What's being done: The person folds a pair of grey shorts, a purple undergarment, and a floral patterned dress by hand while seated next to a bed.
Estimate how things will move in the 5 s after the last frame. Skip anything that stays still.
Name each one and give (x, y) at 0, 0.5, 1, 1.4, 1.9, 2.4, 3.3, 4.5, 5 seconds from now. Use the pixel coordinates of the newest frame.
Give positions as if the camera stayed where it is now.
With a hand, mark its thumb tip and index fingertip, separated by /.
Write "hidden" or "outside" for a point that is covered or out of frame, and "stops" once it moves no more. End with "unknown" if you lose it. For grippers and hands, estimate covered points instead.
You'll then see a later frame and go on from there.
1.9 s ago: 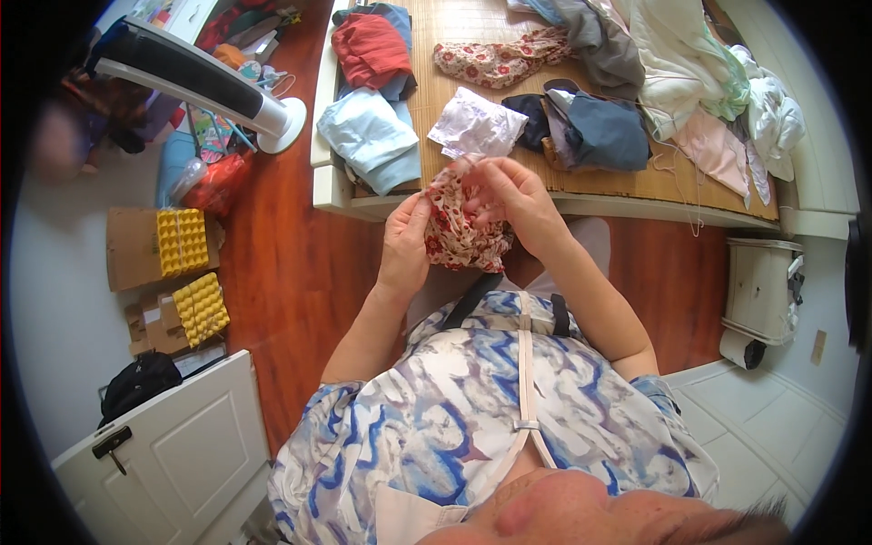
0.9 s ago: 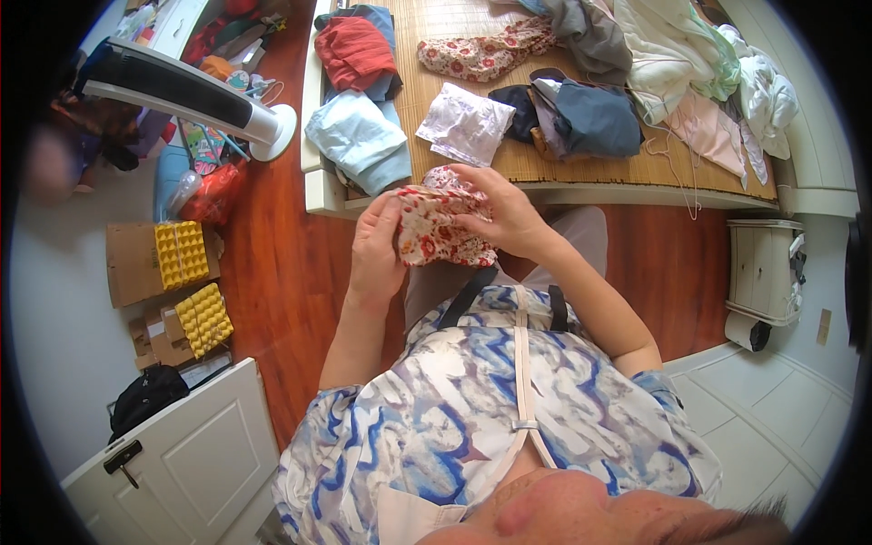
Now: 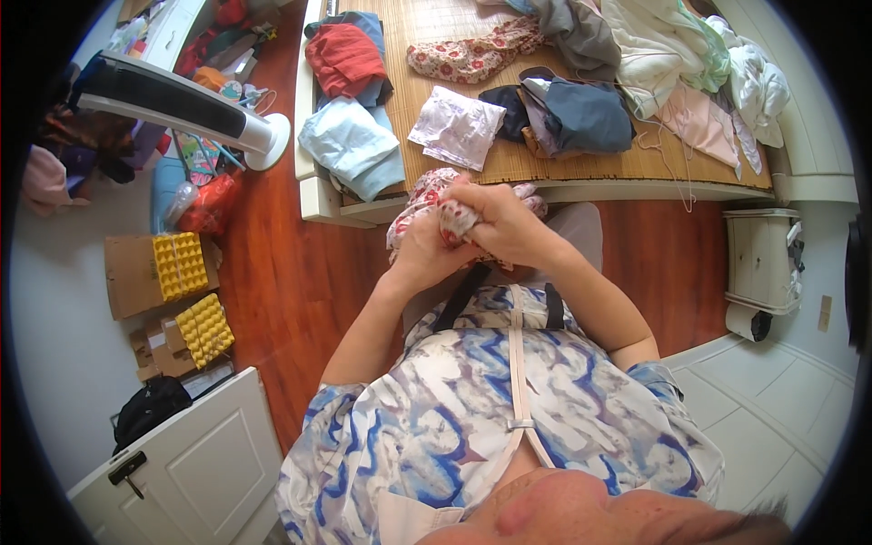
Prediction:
red floral patterned garment: (443, 211) (451, 233) (449, 224) (456, 217) (474, 214) (471, 207) (463, 218) (488, 206) (454, 224)
left hand: (478, 244)/(470, 190) (449, 236)/(462, 228) (459, 218)/(456, 205) (446, 223)/(447, 206) (443, 207)/(445, 183) (429, 191)/(451, 182) (412, 197)/(442, 175) (458, 215)/(475, 183) (397, 187)/(436, 158)
right hand: (448, 216)/(444, 206) (489, 222)/(475, 201) (477, 228)/(463, 214) (503, 200)/(502, 178) (510, 194)/(494, 179) (518, 168)/(500, 165) (501, 207)/(485, 199) (541, 177)/(515, 153) (494, 219)/(489, 194)

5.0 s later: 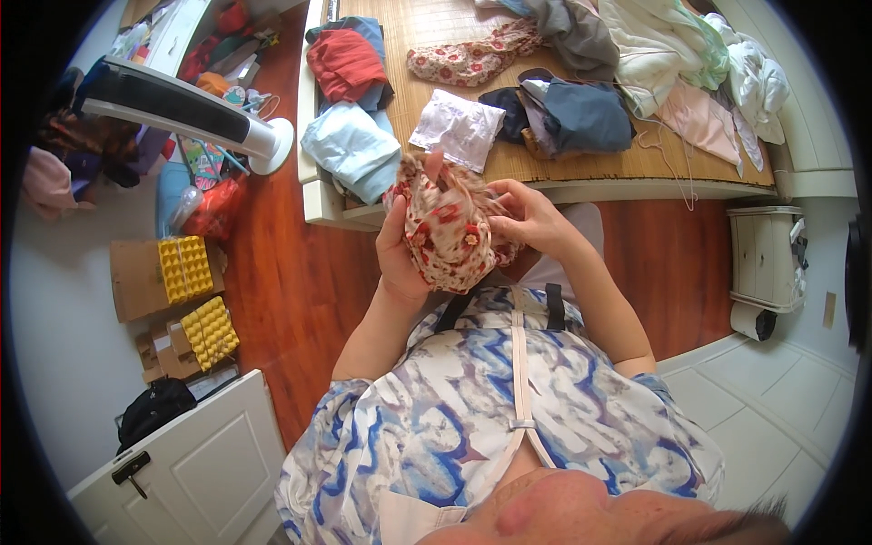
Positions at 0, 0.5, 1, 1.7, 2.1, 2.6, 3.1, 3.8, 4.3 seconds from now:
red floral patterned garment: (448, 228) (459, 223) (563, 171) (441, 202) (457, 202) (509, 181) (446, 216) (453, 207) (484, 205)
left hand: (390, 192)/(430, 162) (447, 204)/(466, 187) (425, 276)/(429, 232) (418, 152)/(460, 144) (409, 170)/(435, 154) (409, 201)/(415, 189) (382, 171)/(411, 155) (394, 179)/(421, 166) (441, 210)/(458, 192)
right hand: (490, 221)/(485, 197) (510, 220)/(499, 221) (764, 107)/(752, 85) (479, 230)/(466, 191) (501, 165)/(498, 188) (654, 94)/(633, 92) (498, 231)/(486, 217) (498, 226)/(489, 206) (524, 156)/(504, 151)

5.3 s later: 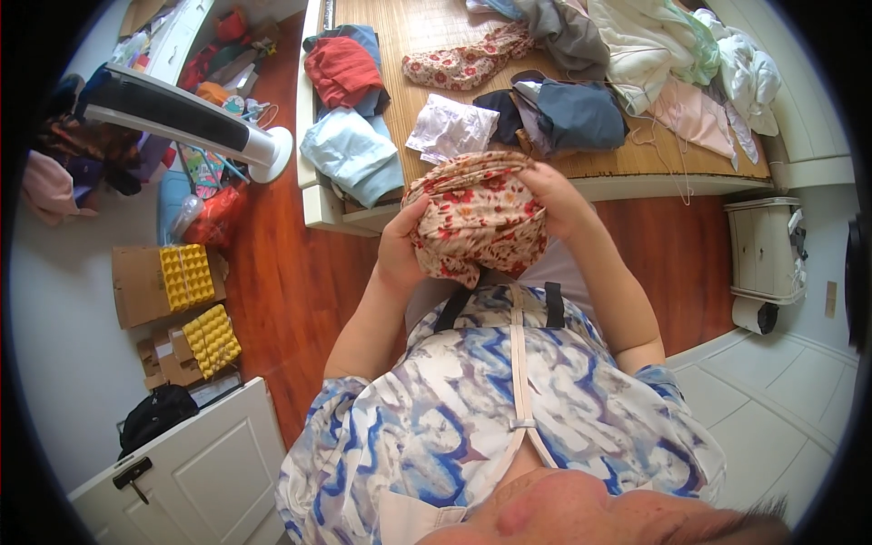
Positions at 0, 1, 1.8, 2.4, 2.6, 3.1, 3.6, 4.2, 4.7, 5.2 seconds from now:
red floral patterned garment: (477, 215) (459, 209) (471, 229) (391, 217) (372, 221) (358, 252) (373, 303) (471, 201) (484, 194) (471, 215)
left hand: (420, 192)/(457, 176) (414, 192)/(450, 181) (381, 256)/(357, 224) (292, 214)/(290, 192) (264, 229)/(265, 204) (225, 272)/(237, 220) (220, 283)/(227, 244) (301, 216)/(314, 208) (495, 244)/(497, 218) (454, 237)/(460, 223)
right hand: (507, 170)/(490, 170) (517, 150)/(502, 155) (562, 169)/(545, 162) (492, 223)/(477, 192) (473, 228)/(458, 199) (462, 225)/(451, 207) (493, 191)/(488, 196) (559, 137)/(534, 135) (521, 143)/(516, 165) (512, 174)/(506, 160)

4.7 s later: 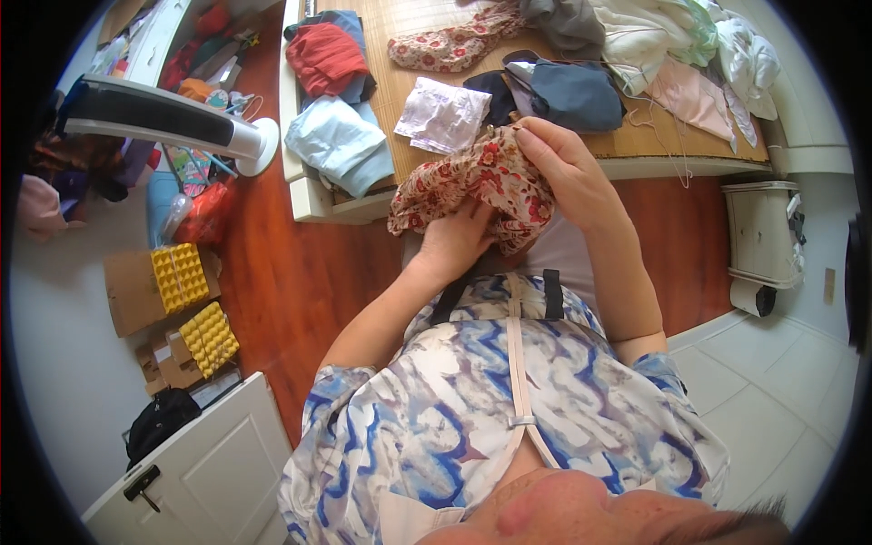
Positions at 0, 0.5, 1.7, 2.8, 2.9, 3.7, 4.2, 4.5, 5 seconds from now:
red floral patterned garment: (480, 183) (467, 208) (519, 181) (510, 202) (511, 204) (505, 157) (510, 66) (542, 48) (535, 68)
left hand: (492, 233)/(494, 206) (450, 232)/(456, 217) (397, 177)/(375, 182) (444, 228)/(445, 206) (490, 229)/(496, 169) (465, 78)/(494, 82) outside unknown
right hand: (519, 131)/(513, 154) (509, 162)/(502, 147) (662, 134)/(651, 128) (570, 201)/(560, 184) (566, 195)/(553, 182) (547, 157)/(550, 134) (617, 76)/(609, 83) (629, 96)/(620, 97) (583, 176)/(603, 163)

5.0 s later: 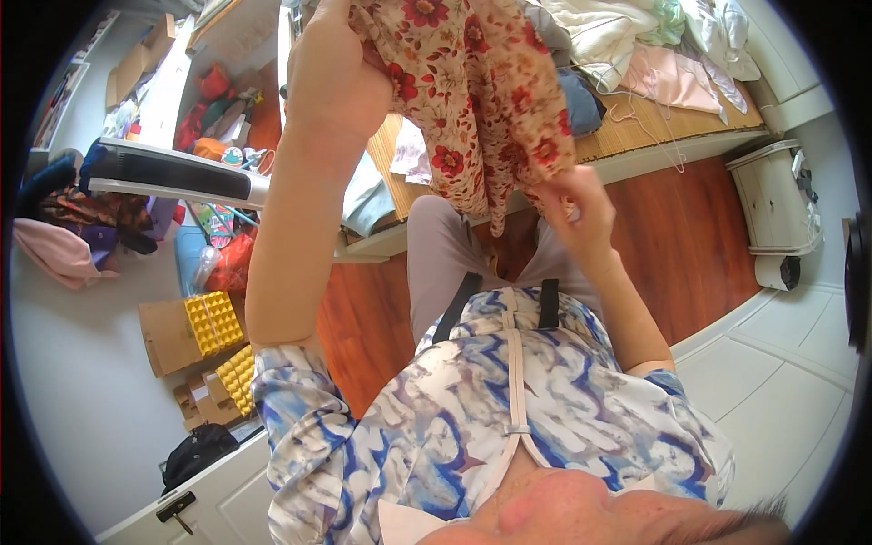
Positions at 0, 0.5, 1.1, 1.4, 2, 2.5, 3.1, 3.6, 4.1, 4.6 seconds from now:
red floral patterned garment: (470, 95) (440, 82) (422, 96) (439, 103) (490, 135) (446, 272) (511, 323) (496, 312) (475, 317) (468, 336)
left hand: (420, 7)/outside (412, 3)/outside outside (296, 52)/(278, 22) (284, 90)/(299, 85) (180, 282)/(185, 285) (483, 441)/(560, 379) (526, 389)/(569, 311) (517, 429)/(553, 376) (474, 364)/(486, 308)
right hand: (553, 184)/(569, 167) (484, 170)/(486, 152) (483, 156)/(479, 137) (548, 130)/(552, 118) (622, 118)/(640, 133) (650, 313)/(684, 286) (674, 359)/(648, 322) (628, 237)/(618, 214) (499, 350)/(464, 342) (492, 368)/(461, 375)

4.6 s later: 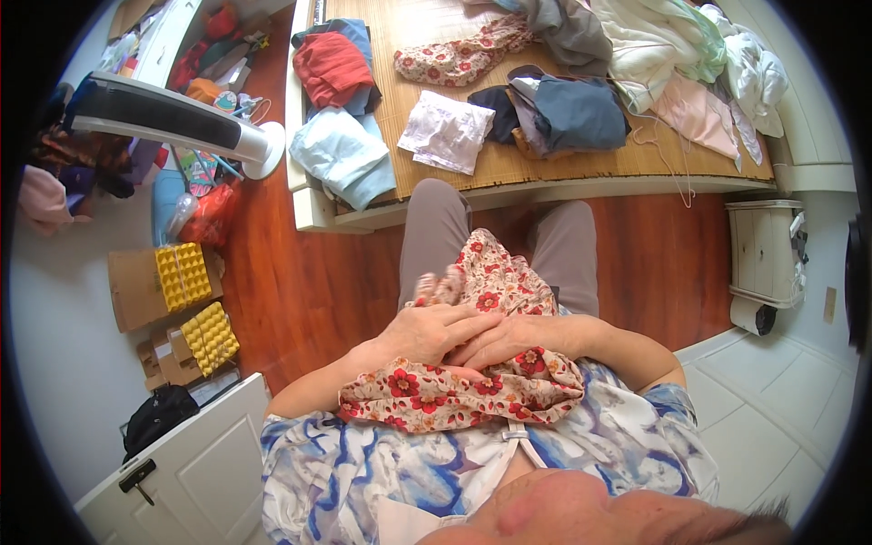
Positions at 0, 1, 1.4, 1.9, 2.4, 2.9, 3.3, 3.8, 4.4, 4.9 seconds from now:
red floral patterned garment: (477, 341) (492, 291) (483, 241) (487, 330) (487, 331) (482, 285) (498, 221) (514, 339) (493, 326) (496, 277)
left hand: (477, 368)/(498, 313) (421, 336)/(443, 301) (409, 238)/(431, 230) (431, 356)/(437, 353) (433, 362)/(475, 328) (375, 295)/(452, 276) (450, 216)/(463, 200) (474, 329)/(495, 324) (380, 298)/(470, 267) (442, 277)/(450, 259)
right hand: (501, 378)/(467, 380) (553, 256)/(516, 264) (552, 232)/(543, 204) (562, 351)/(553, 301) (575, 368)/(516, 330) (563, 316)/(531, 278) (562, 215)/(552, 206) (661, 315)/(646, 249) (515, 325)/(464, 303) (546, 209)/(501, 244)

